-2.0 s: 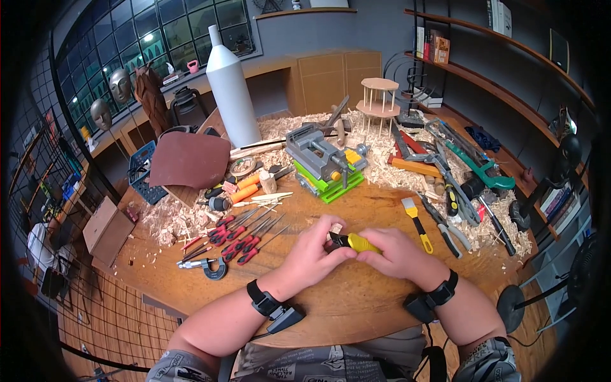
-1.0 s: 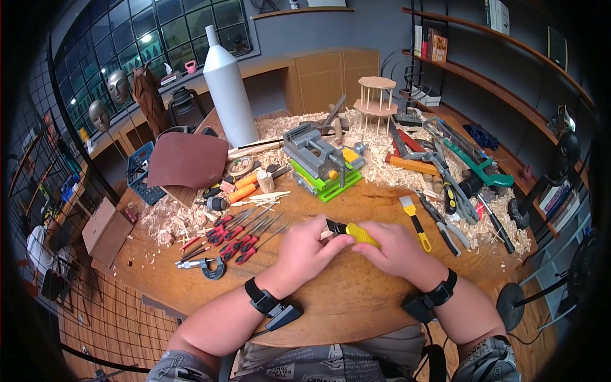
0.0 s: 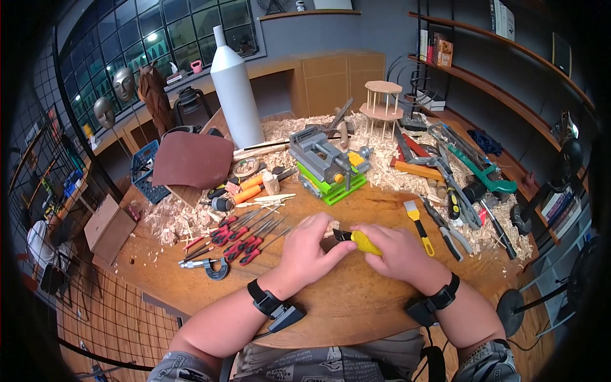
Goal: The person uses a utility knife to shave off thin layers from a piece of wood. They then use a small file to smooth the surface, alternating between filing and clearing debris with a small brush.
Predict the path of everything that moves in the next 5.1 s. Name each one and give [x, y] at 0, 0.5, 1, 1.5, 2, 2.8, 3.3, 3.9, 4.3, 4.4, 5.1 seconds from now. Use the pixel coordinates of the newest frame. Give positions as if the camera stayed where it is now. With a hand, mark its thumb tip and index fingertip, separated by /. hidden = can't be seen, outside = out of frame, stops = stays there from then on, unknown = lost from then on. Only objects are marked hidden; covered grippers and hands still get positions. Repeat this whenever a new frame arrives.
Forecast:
yellow utility knife: [364, 242] [361, 247] [357, 245] [359, 244] [360, 240] [361, 252] [361, 239] [360, 248] [359, 251] stops
small flat wooden stick: [330, 229] [332, 237] [329, 233] [328, 234] [329, 232] [332, 244] stops
left hand: [351, 244]/[331, 231] [358, 257]/[332, 239] [357, 255]/[327, 239] [355, 249]/[329, 235] [355, 244]/[327, 236] [359, 268]/[331, 242] [359, 251]/[332, 243] [358, 268]/[332, 238] [360, 267]/[331, 239] [359, 266]/[330, 239] [356, 256]/[330, 242]
right hand: [367, 254]/[356, 228] [357, 264]/[354, 237] [366, 262]/[354, 231] [368, 261]/[353, 228] [370, 256]/[354, 221] [358, 268]/[353, 240] [356, 257]/[359, 230] [356, 266]/[352, 238] [355, 267]/[350, 241] [355, 267]/[350, 241] [350, 268]/[351, 240]

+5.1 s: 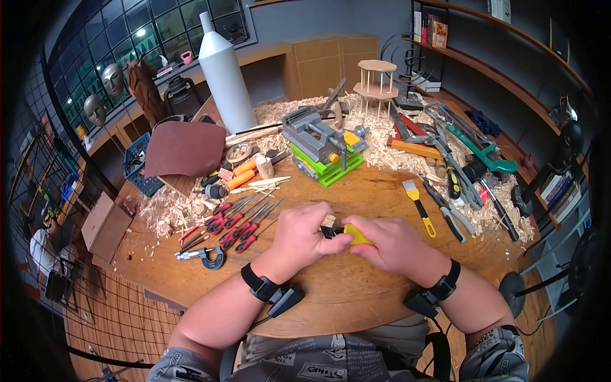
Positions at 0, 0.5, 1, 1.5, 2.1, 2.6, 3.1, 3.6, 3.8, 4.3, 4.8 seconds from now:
yellow utility knife: [356, 235] [358, 230] [356, 231] [357, 230] [356, 224] [354, 232] [356, 225] [385, 194] [382, 213] [385, 192] [380, 205]
small flat wooden stick: [327, 222] [328, 214] [328, 215] [329, 216] [329, 212] [327, 218] [328, 215] [315, 201] [310, 197] [316, 195] [320, 197]
left hand: [354, 239]/[327, 224] [353, 228]/[324, 221] [353, 230]/[325, 222] [354, 230]/[324, 221] [352, 225]/[326, 221] [352, 233]/[326, 221] [352, 225]/[327, 221] [334, 212]/[313, 208] [314, 202]/[302, 194] [321, 203]/[322, 192] [325, 200]/[327, 199]
right hand: [349, 251]/[349, 221] [351, 246]/[352, 217] [350, 246]/[351, 219] [350, 246]/[351, 219] [351, 242]/[353, 215] [348, 249]/[349, 221] [351, 242]/[355, 217] [377, 199]/[385, 181] [384, 215]/[390, 205] [385, 199]/[385, 186] [374, 220]/[376, 195]

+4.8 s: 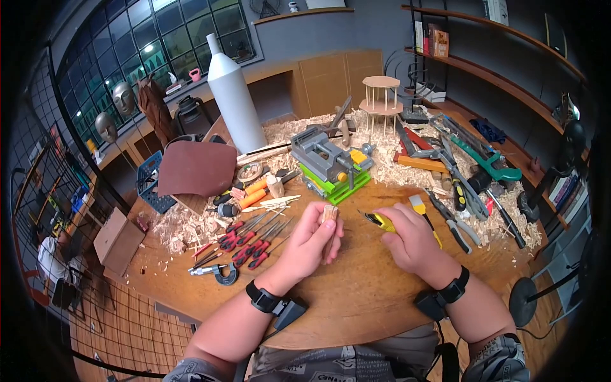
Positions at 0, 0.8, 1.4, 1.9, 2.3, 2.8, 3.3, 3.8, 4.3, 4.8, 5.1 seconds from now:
yellow utility knife: [385, 223] [384, 218] [385, 217] [385, 217] [380, 225] [369, 233] [370, 228] [389, 215] [373, 227] [368, 233] [369, 233]
small flat wooden stick: [328, 217] [327, 228] [335, 231] [340, 232] [340, 227] [342, 224] [339, 225] [334, 221] [336, 222] stops
left hand: [333, 220]/[335, 218] [321, 217]/[352, 207] [329, 210]/[349, 201] [342, 224]/[348, 201] [349, 234]/[351, 207] [355, 235]/[351, 226] [356, 227]/[353, 231] [346, 227]/[339, 226] [348, 232]/[348, 224] [356, 237]/[350, 226] [358, 236]/[353, 227]
right hand: [379, 236]/[381, 213] [377, 231]/[383, 208] [378, 229]/[385, 208] [378, 230]/[385, 208] [375, 235]/[381, 213] [366, 248]/[372, 228] [367, 242]/[376, 226] [387, 222]/[397, 212] [370, 239]/[376, 221] [366, 247]/[373, 227] [368, 246]/[374, 226]

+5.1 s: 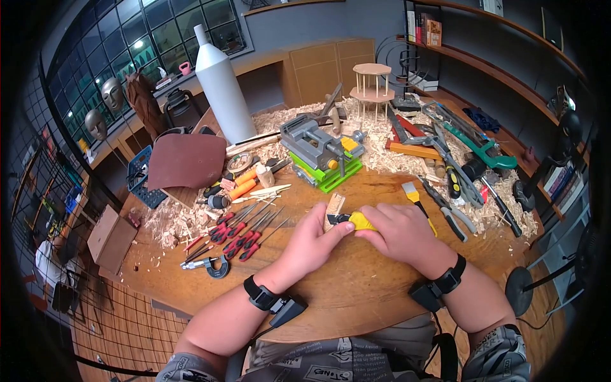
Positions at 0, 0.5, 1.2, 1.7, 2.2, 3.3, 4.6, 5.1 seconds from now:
yellow utility knife: [361, 221] [361, 220] [373, 198] [363, 216] stops
right hand: [360, 235]/[366, 213] [359, 234]/[368, 215] [369, 211]/[380, 195] [361, 230]/[366, 208] [360, 236]/[364, 214] [359, 231]/[368, 211] stops

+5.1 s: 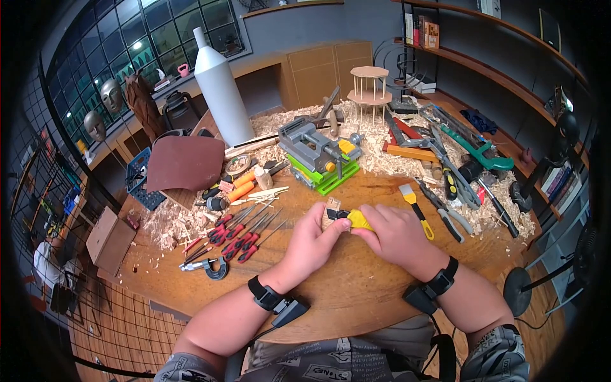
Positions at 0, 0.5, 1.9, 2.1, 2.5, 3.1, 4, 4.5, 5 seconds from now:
yellow utility knife: [359, 220] [358, 220] [371, 209] [372, 210] [372, 207] [369, 221] [371, 216] [361, 226] [360, 224]
small flat wooden stick: [329, 215] [326, 217] [327, 227] [324, 226] [328, 227] [331, 218] [329, 209] stops
left hand: [347, 220]/[340, 216] [345, 220]/[338, 221] [329, 214]/[342, 209] [323, 215]/[344, 209] [322, 209]/[337, 205] [324, 207]/[332, 198] [335, 218]/[340, 207] [351, 233]/[345, 221] [350, 227]/[342, 218]
right hand: [356, 234]/[366, 213] [356, 233]/[365, 213] [365, 223]/[374, 201] [365, 223]/[374, 201] [365, 222]/[373, 198] [357, 237]/[361, 218] [359, 230]/[367, 213] [357, 240]/[364, 228] [354, 237]/[369, 223]

